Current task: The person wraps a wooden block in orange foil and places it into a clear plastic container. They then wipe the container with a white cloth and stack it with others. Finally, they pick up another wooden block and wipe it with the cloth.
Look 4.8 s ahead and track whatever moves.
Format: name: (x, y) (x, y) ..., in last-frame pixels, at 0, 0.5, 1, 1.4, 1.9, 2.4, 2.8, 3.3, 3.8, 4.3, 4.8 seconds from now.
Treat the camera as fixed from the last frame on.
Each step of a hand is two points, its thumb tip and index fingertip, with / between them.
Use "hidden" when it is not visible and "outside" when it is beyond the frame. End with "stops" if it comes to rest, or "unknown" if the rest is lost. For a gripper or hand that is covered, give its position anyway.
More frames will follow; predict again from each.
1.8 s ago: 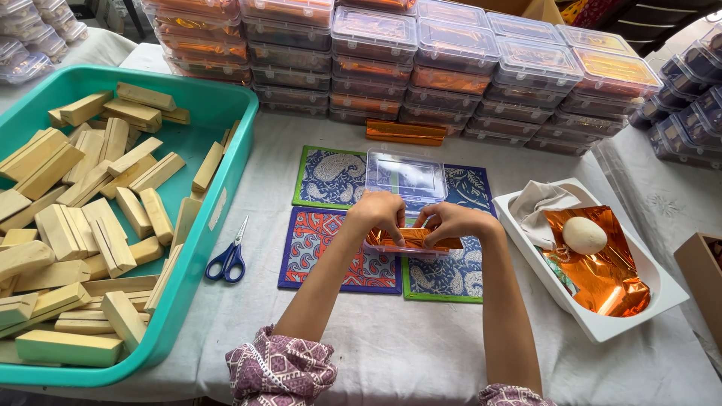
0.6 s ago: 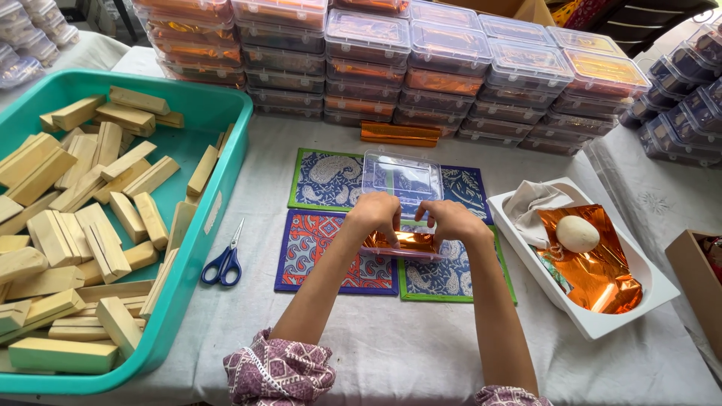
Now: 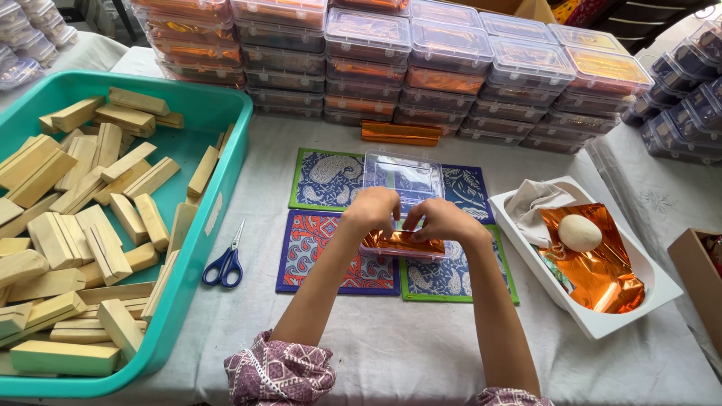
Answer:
orange foil-wrapped block: (400, 133) (400, 133) (400, 133) (400, 133) (400, 133) (400, 133) (399, 129) (391, 137) (394, 138) (435, 129) (429, 137)
left hand: (388, 236)/(392, 218) (381, 209)/(379, 200) (386, 214)/(386, 211) (386, 204)/(387, 205) (391, 226)/(398, 219) (407, 173)/(405, 170) (410, 130)/(407, 126) (402, 125)/(400, 124) (401, 146)/(400, 128) (430, 129)/(423, 120) (427, 138)/(424, 126)
right hand: (415, 238)/(405, 226) (416, 239)/(406, 231) (417, 238)/(407, 230) (417, 239)/(407, 230) (417, 238)/(406, 226) (430, 212)/(426, 203) (463, 181)/(461, 174) (485, 159)/(483, 152) (483, 155)/(483, 147) (453, 143)/(466, 121) (447, 142)/(444, 142)

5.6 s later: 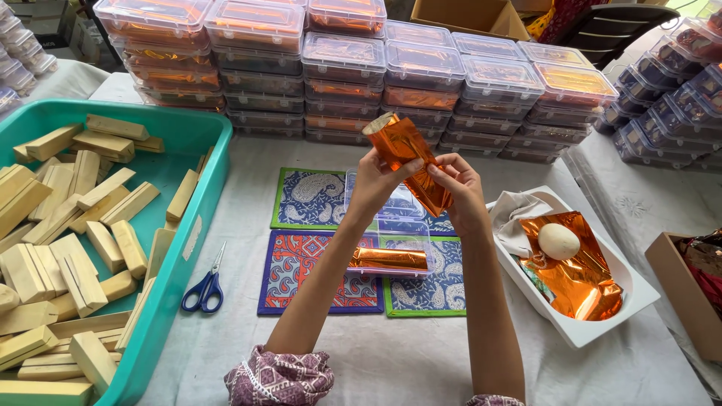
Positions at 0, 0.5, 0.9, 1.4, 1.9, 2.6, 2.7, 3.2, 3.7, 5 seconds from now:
orange foil-wrapped block: (411, 165) (428, 175) (427, 188) (420, 212) (403, 235) stops
left hand: (419, 163)/(409, 147) (422, 192)/(439, 165) (416, 196)/(431, 169) (401, 228)/(400, 200) (383, 251)/(380, 223) (385, 249)/(384, 225) (384, 242)/(385, 226) (381, 235)/(384, 226) stops
right hand: (434, 168)/(435, 163) (447, 169)/(451, 154) (441, 174)/(446, 162) (417, 210)/(415, 189) (395, 236)/(399, 221) (399, 237)/(399, 225) (398, 237)/(398, 226) (426, 227)/(419, 222) (433, 237)/(422, 224) (426, 249)/(425, 237)

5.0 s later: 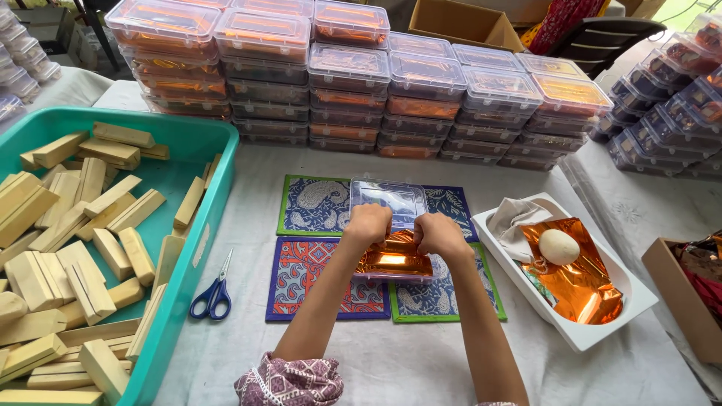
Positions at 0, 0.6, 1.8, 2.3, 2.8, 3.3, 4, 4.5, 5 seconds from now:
orange foil-wrapped block: (398, 242) (396, 244) (394, 246) (389, 248) stops
left hand: (380, 240)/(384, 232) (381, 239)/(384, 232) (378, 237)/(381, 233) (359, 217)/(366, 209) (358, 244)/(341, 178) (362, 243)/(352, 187) (346, 214)/(351, 168) (358, 231)/(353, 189) (357, 244)/(357, 187)
right hand: (424, 253)/(423, 241) (421, 249)/(406, 234) (415, 233)/(415, 226) (407, 253)/(398, 236) stops

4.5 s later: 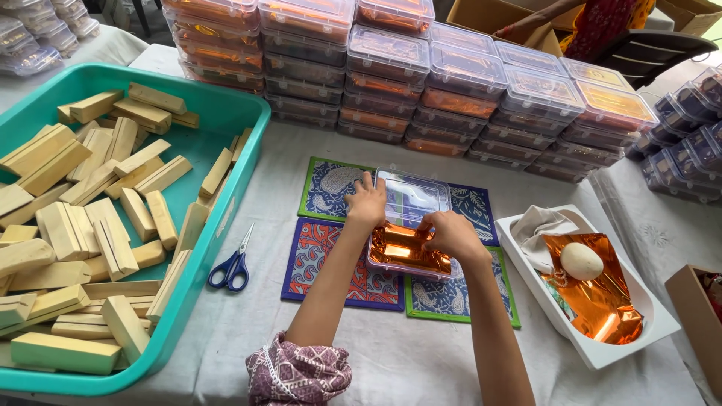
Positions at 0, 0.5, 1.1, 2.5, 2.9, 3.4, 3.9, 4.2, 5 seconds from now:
orange foil-wrapped block: (408, 239) (416, 241) (414, 242) (419, 239) (422, 240) (426, 227) stops
left hand: (379, 222)/(378, 179) (377, 235)/(383, 177) (382, 208)/(390, 163) (407, 237)/(418, 187) (407, 238)/(413, 189) (404, 203)/(374, 166) (381, 188)/(386, 172) (394, 204)/(391, 194) (408, 254)/(413, 198)
right hand: (426, 248)/(420, 232) (429, 249)/(422, 233) (430, 248)/(421, 234) (451, 242)/(439, 233) (456, 231)/(452, 222) (460, 215)/(475, 194) (470, 202)/(462, 186) (459, 209)/(452, 204) (439, 234)/(437, 207)

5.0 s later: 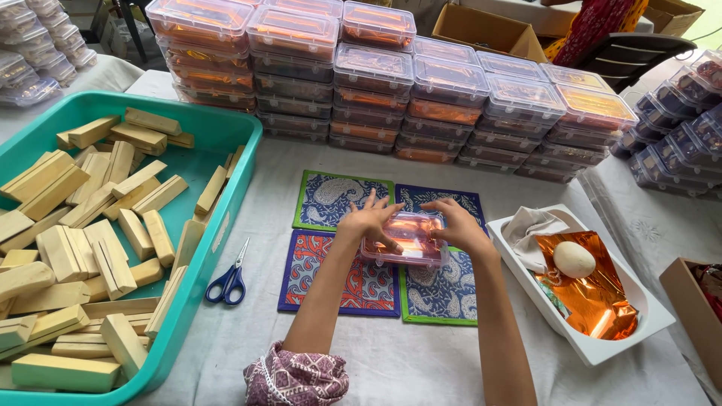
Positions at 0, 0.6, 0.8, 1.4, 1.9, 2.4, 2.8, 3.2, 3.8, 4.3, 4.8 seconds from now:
clear plastic container with hinged lid: (405, 239) (406, 238) (405, 240) (407, 235) (406, 233) (406, 235) (407, 234) (407, 236) (401, 237) (377, 238) (417, 236)
white cloth: (528, 232) (528, 232) (528, 232) (528, 232) (528, 232) (528, 232) (528, 232) (524, 231) (452, 200) (410, 239) (375, 247)
left hand: (400, 257)/(402, 203) (401, 255)/(399, 222) (400, 270)/(400, 226) (398, 268)/(403, 224) (398, 265)/(403, 225) (399, 266)/(403, 226) (398, 271)/(401, 221) (394, 260)/(385, 208) (381, 245)/(369, 201) (370, 213)/(361, 199) (365, 214)/(358, 191)
right hand: (428, 236)/(425, 209) (420, 259)/(417, 218) (422, 273)/(417, 222) (424, 275)/(419, 217) (423, 274)/(419, 217) (422, 276)/(419, 219) (437, 258)/(437, 207) (519, 215)/(519, 197) (486, 153)/(476, 140) (425, 212)/(425, 193) (372, 237)/(376, 207)

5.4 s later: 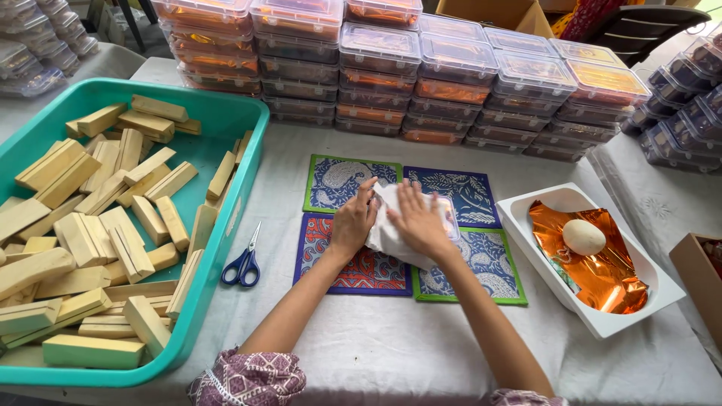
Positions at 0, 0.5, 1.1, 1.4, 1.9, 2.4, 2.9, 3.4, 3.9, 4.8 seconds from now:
clear plastic container with hinged lid: (434, 219) (397, 217) (441, 218) (426, 219) (419, 220) (433, 221) (425, 221) (429, 214) (419, 210) (435, 198)
white cloth: (400, 228) (418, 223) (395, 226) (381, 222) (385, 224) (388, 224) (442, 212) (460, 197) (455, 197) (398, 209)
left hand: (374, 199)/(370, 175) (387, 206)/(371, 195) (371, 197)/(372, 208) (365, 192)/(368, 212) (368, 192)/(364, 216) (364, 199)/(362, 220) (406, 244)/(386, 198) (404, 250)/(393, 186) (398, 215)/(389, 177) (382, 201)/(378, 194)
right hand: (391, 211)/(403, 184) (423, 210)/(432, 186) (384, 209)/(404, 183) (365, 224)/(376, 187) (375, 224)/(371, 206) (372, 210)/(381, 183) (450, 194)/(459, 180) (482, 185)/(463, 186) (463, 192)/(469, 184) (392, 216)/(399, 182)

